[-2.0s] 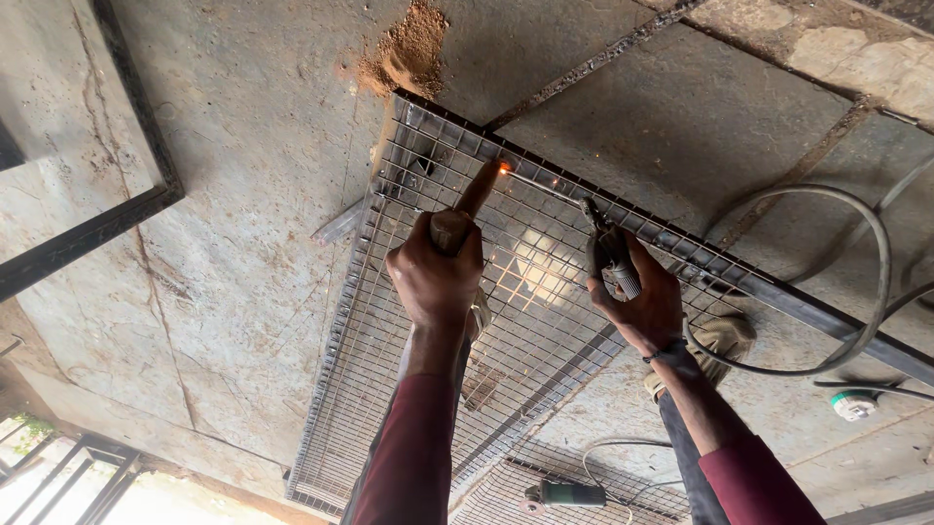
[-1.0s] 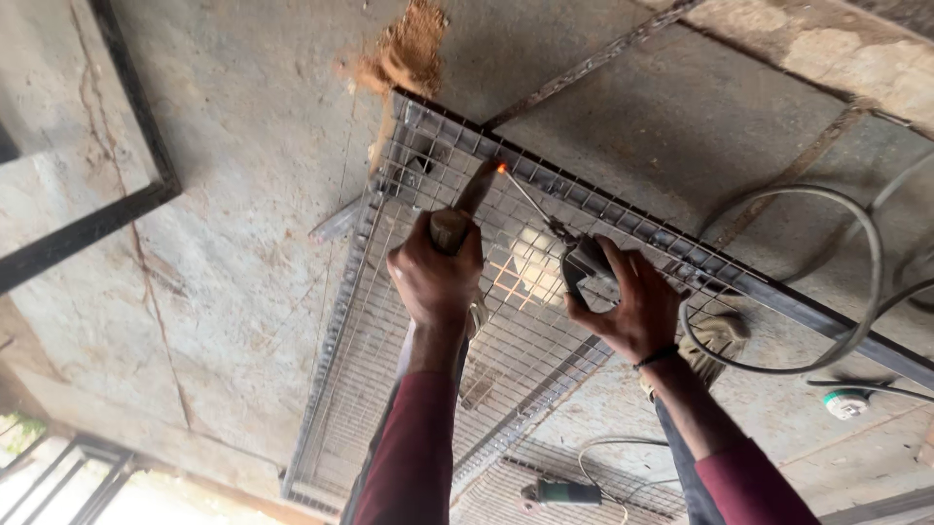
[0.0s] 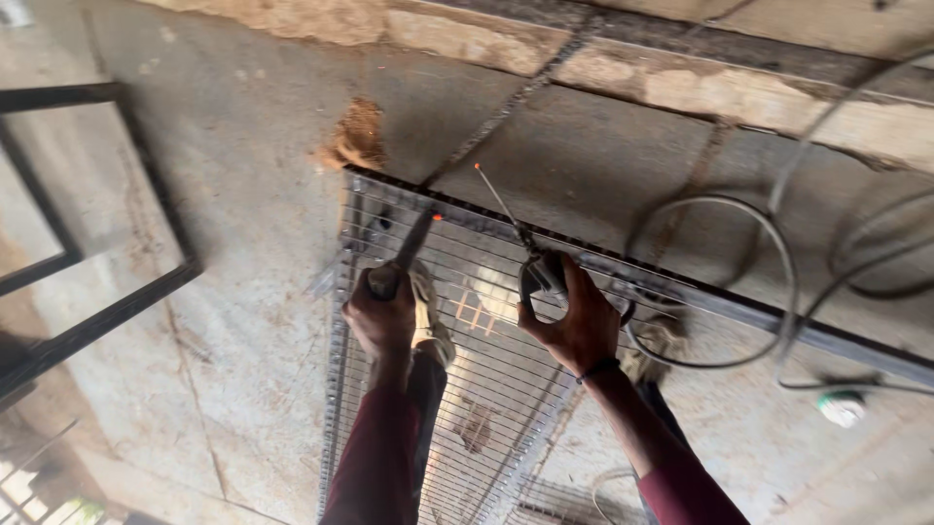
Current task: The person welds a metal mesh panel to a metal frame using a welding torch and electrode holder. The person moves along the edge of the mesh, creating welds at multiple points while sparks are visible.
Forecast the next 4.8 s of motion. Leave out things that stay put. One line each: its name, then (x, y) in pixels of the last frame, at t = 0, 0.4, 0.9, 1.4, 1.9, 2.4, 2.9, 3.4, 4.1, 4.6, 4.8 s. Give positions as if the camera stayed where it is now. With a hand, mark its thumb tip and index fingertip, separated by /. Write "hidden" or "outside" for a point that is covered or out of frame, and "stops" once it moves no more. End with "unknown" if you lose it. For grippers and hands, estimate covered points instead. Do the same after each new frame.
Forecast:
wooden-handled metal hand tool: (404, 254) (401, 253) (401, 270) (413, 289) (415, 255) (404, 263) (408, 274) (398, 266) (391, 257) (396, 252) (394, 242)
black electrode holder with welding rod: (543, 277) (673, 320) (739, 314) (663, 311) (650, 327) (680, 320) (546, 293) (465, 160) (480, 154) (514, 188) (521, 190)
left hand: (395, 262)/(388, 271) (402, 267)/(395, 276) (402, 281)/(397, 285) (426, 306)/(409, 299) (414, 260)/(403, 255) (405, 263)/(404, 264) (406, 272)/(405, 272) (406, 283)/(407, 289) (395, 269)/(394, 273) (404, 260)/(397, 261) (413, 255)/(395, 254)
right hand: (520, 305)/(554, 251) (637, 354)/(689, 295) (683, 360)/(748, 288) (620, 356)/(667, 283) (615, 369)/(652, 299) (645, 370)/(684, 288) (576, 313)/(506, 272) (465, 212)/(459, 136) (474, 201)/(474, 128) (513, 227)/(514, 165) (522, 229)/(525, 168)

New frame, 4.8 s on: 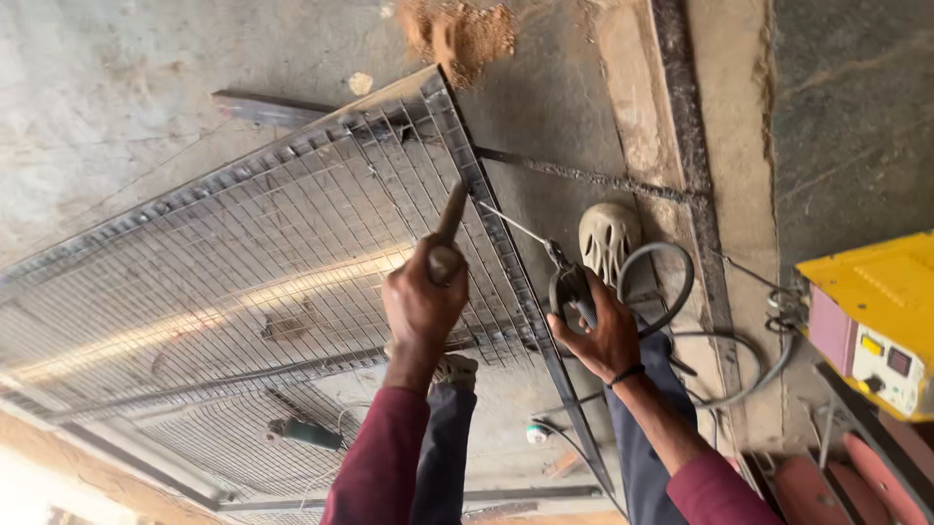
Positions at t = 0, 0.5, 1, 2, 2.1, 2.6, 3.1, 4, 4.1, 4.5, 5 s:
left hand: (457, 264)/(438, 242) (440, 259)/(429, 256) (440, 248)/(443, 251) (423, 238)/(429, 255) (426, 241)/(431, 257) (421, 240)/(424, 258) (424, 241)/(430, 259) (418, 237)/(425, 251) stops
right hand: (551, 322)/(584, 271) (552, 314)/(580, 262) (557, 311)/(578, 268) (557, 306)/(572, 270) (557, 304)/(570, 267) (580, 277)/(574, 276) (552, 303)/(577, 252) (561, 300)/(579, 255) stops

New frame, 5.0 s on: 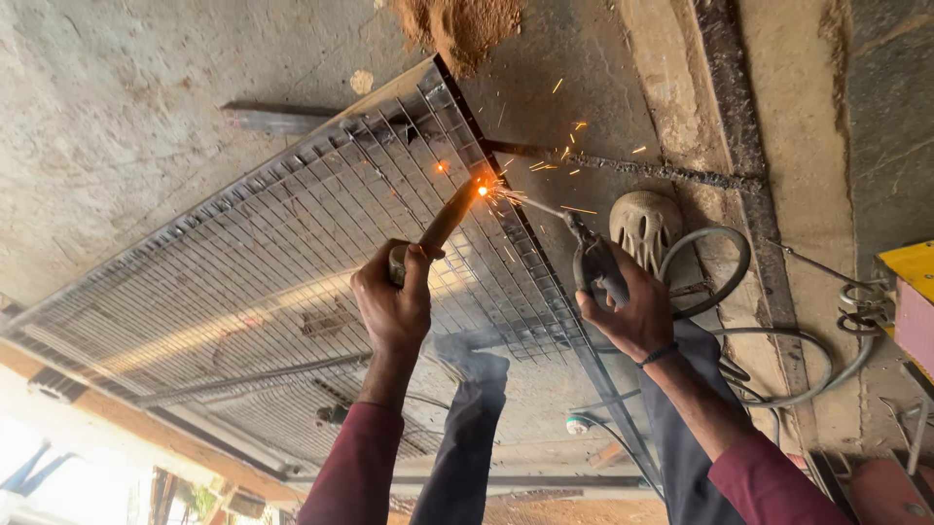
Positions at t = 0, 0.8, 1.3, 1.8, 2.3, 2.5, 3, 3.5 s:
black electrode holder with welding rod: (595, 262) (594, 262) (612, 270) (586, 278) (573, 277) (574, 275) (578, 306) (579, 288)
right hand: (579, 295)/(599, 245) (578, 295)/(601, 242) (591, 277)/(602, 245) (569, 311)/(595, 250) (558, 309)/(582, 250) (558, 307)/(584, 252) (567, 327)/(585, 266) (565, 318)/(589, 259)

